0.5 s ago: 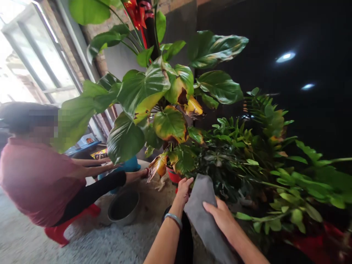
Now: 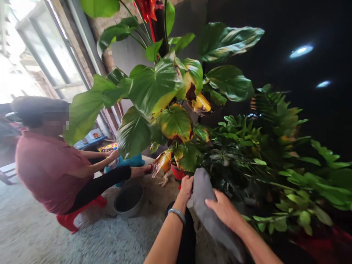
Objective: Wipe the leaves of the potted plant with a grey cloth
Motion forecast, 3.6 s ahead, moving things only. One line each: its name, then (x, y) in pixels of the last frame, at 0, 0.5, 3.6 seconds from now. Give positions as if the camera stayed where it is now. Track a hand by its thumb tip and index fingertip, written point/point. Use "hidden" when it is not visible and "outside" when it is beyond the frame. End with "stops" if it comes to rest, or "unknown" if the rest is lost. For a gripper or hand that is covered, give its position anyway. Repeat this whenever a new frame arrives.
grey cloth: (212, 213) (210, 212) (274, 204)
left hand: (199, 176)/(195, 180) (200, 176)/(195, 179) (215, 189)/(207, 187)
right hand: (208, 196)/(204, 190) (206, 196)/(200, 190) (271, 187)/(265, 187)

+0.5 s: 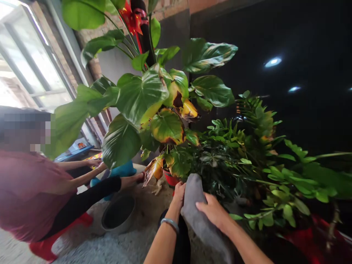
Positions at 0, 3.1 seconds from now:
grey cloth: (202, 216) (258, 200)
left hand: (192, 180)/(187, 184) (207, 192)/(199, 191)
right hand: (198, 200)/(192, 195) (254, 185)/(250, 185)

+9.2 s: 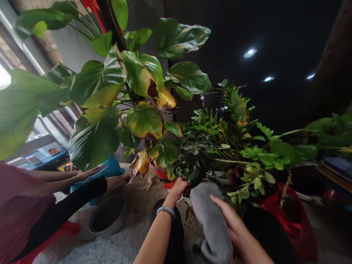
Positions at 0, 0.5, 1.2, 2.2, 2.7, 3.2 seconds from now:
grey cloth: (211, 221) (211, 224) (226, 198) (224, 207) (222, 211) (225, 206)
left hand: (194, 182)/(189, 182) (202, 174)/(198, 178) unknown
right hand: (208, 191)/(204, 195) (214, 219)/(211, 219) (225, 185)/(223, 187) (222, 189)/(222, 189) stops

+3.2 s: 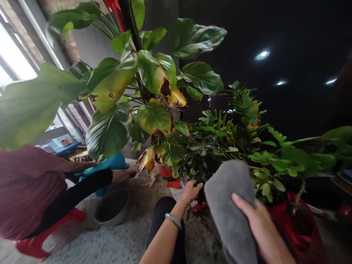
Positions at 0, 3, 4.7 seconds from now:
grey cloth: (231, 209) (187, 182) (219, 193)
left hand: (201, 185)/(198, 189) (177, 171)/(179, 172) (203, 178)/(200, 179)
right hand: (230, 193)/(230, 194) (187, 176)/(183, 173) (219, 182)/(216, 186)

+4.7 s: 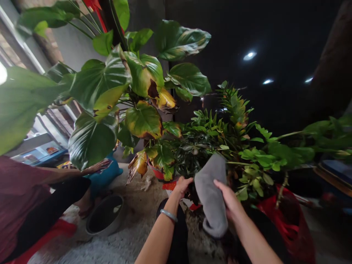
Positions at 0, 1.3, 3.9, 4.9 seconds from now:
grey cloth: (212, 192) (211, 219) (184, 211) (186, 205)
left hand: (198, 178)/(194, 179) (192, 180)/(188, 181) (176, 168)/(176, 168) (170, 166)/(173, 173)
right hand: (212, 182)/(209, 185) (216, 200)/(212, 202) (180, 195)/(177, 194) (181, 190)/(178, 190)

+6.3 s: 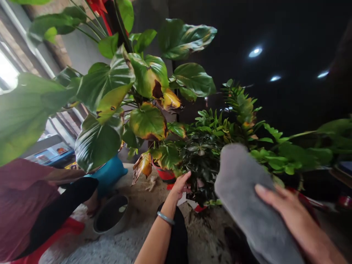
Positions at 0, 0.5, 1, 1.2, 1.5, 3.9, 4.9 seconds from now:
grey cloth: (250, 202) (232, 214) (230, 216) (226, 177) (221, 219) hidden (184, 195)
left hand: (191, 172)/(192, 176) (196, 179)/(194, 179) (195, 180)/(192, 179) (195, 181)/(193, 180) (194, 180)/(191, 182) (177, 180)/(178, 172) unknown
right hand: (250, 184)/(243, 182) (230, 195)/(228, 196) (230, 198)/(228, 200) (225, 173)/(224, 172) (224, 204)/(225, 206) unknown

